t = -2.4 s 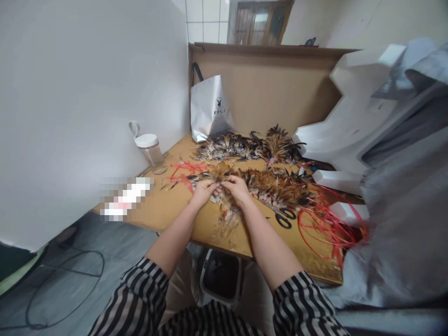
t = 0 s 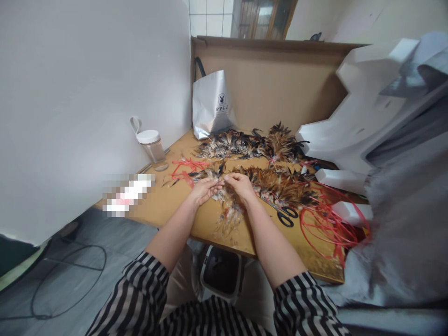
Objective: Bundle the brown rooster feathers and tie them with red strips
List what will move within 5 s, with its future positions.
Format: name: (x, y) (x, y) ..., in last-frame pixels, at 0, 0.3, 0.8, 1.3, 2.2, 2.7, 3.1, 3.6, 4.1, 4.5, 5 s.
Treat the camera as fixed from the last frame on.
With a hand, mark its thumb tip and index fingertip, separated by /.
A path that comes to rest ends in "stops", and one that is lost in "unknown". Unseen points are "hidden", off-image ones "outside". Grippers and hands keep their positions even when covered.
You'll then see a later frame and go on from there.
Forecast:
right hand: (225, 177)/(224, 179) (223, 179)/(223, 181) (228, 186)/(229, 188) (231, 187)/(229, 188) (231, 181)/(227, 182) (232, 182)/(229, 183) (232, 181)/(229, 181) (231, 179)/(229, 177) (223, 177)/(224, 179) (225, 177)/(226, 181) (225, 180)/(224, 182)

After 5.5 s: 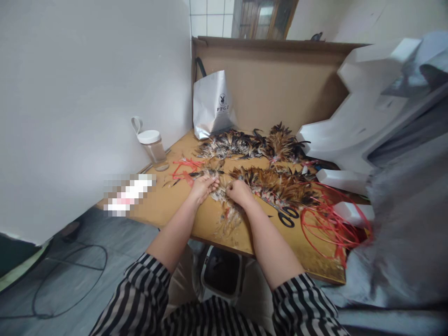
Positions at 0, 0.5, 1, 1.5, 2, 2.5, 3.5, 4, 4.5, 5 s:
small bunch of brown feathers: (212, 174) (215, 174) (218, 174) (219, 172) (220, 173) (220, 173) (223, 173) (223, 173) (214, 179) (164, 180)
left hand: (217, 178)/(217, 179) (217, 179)/(218, 179) (220, 182)/(222, 183) (220, 182)/(221, 183) (221, 183)/(222, 184) (221, 183)/(222, 184) (225, 184)/(225, 190) (222, 184)/(222, 190) (216, 193)/(216, 199) (169, 192)/(174, 192)
right hand: (229, 190)/(229, 192) (229, 178)/(230, 179) (224, 179)/(223, 180) (223, 179)/(223, 182) (227, 176)/(231, 180) (225, 177)/(225, 180) (222, 180)/(226, 185) (221, 180)/(226, 186) (213, 188)/(213, 188) (211, 183)/(210, 185)

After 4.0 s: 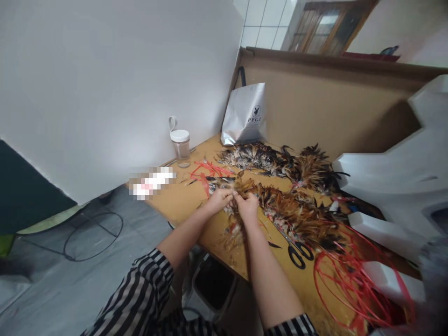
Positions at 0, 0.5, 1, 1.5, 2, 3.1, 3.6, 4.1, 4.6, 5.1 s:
small bunch of brown feathers: (239, 186) (229, 191) (183, 179) (184, 181) (188, 181) (189, 169) (186, 171) (181, 169) (212, 180) (219, 183)
single black feather: (274, 245) (274, 245) (274, 245) (266, 241) (266, 234) (274, 254) stops
short red strip: (206, 188) (206, 188) (206, 188) (206, 188) (206, 188) (206, 188) (206, 188) (211, 192) (218, 197) (221, 201)
left hand: (236, 197)/(234, 203) (227, 205)/(225, 211) (184, 191)/(188, 192) (187, 194)/(191, 195) (189, 195)/(193, 197) (197, 175)/(198, 174) (194, 179)/(195, 179) (190, 178)/(190, 177) (217, 190)/(217, 190) (222, 196)/(223, 195)
right hand: (235, 193)/(239, 200) (225, 200)/(226, 199) (224, 194)/(223, 195) (271, 250)/(270, 248) (265, 236)/(263, 233) (206, 186)/(210, 188) (209, 184)/(209, 188) (203, 185)/(204, 187) (222, 194)/(222, 196) (226, 192)/(227, 194)

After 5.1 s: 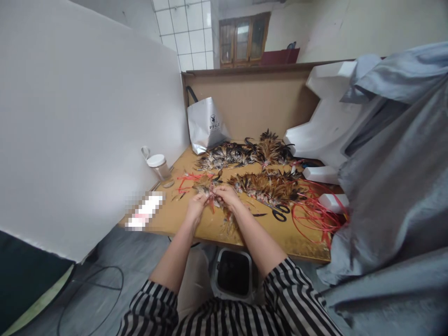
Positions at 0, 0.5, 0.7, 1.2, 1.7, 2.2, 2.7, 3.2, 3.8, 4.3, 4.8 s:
small bunch of brown feathers: (204, 186) (203, 185) (203, 185) (192, 188) (202, 187) (215, 186) (216, 194) (212, 198) (214, 197) stops
short red strip: (211, 199) (210, 199) (210, 202) (195, 201) (191, 201) (188, 202) stops
left hand: (211, 194)/(211, 194) (208, 192)/(210, 192) (209, 192)/(210, 192) (197, 194)/(196, 195) unknown
right hand: (213, 191)/(214, 192) (211, 195)/(212, 195) (211, 195)/(212, 196) (229, 187)/(229, 188) (233, 190)/(233, 192) (224, 198)/(223, 202) (222, 200)/(222, 202) (216, 207)/(217, 208) (221, 206)/(221, 209) (221, 214)/(223, 216) (221, 205)/(222, 208)

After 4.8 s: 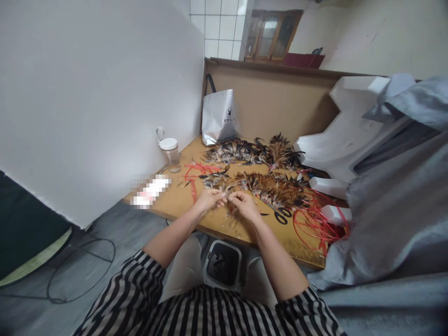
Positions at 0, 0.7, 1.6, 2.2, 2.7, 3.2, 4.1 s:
small bunch of brown feathers: (225, 189) (225, 188) (225, 186) (228, 185) stops
left hand: (227, 194)/(226, 197) (228, 196)/(228, 199) (222, 194)/(223, 192) (226, 194)/(227, 192) (237, 191)/(236, 191) (235, 192)/(235, 192) (229, 187)/(228, 187)
right hand: (229, 197)/(230, 200) (232, 195)/(230, 196) (233, 193)/(233, 195) (235, 189)/(235, 191) (238, 186)/(237, 188) (233, 187)/(233, 191) (232, 186)/(233, 188)

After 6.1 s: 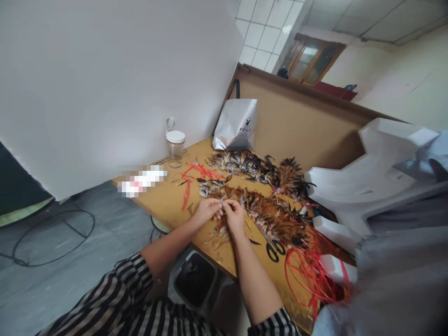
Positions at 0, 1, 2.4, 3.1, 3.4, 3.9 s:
small bunch of brown feathers: (224, 195) (214, 200) (212, 202) stops
left hand: (224, 204)/(223, 205) (207, 213)/(206, 217) (206, 216)/(208, 218) (206, 215)/(203, 217) (209, 212)/(206, 215) (213, 213)/(209, 215)
right hand: (225, 203)/(225, 203) (217, 206)/(216, 207) (211, 213)/(209, 215) stops

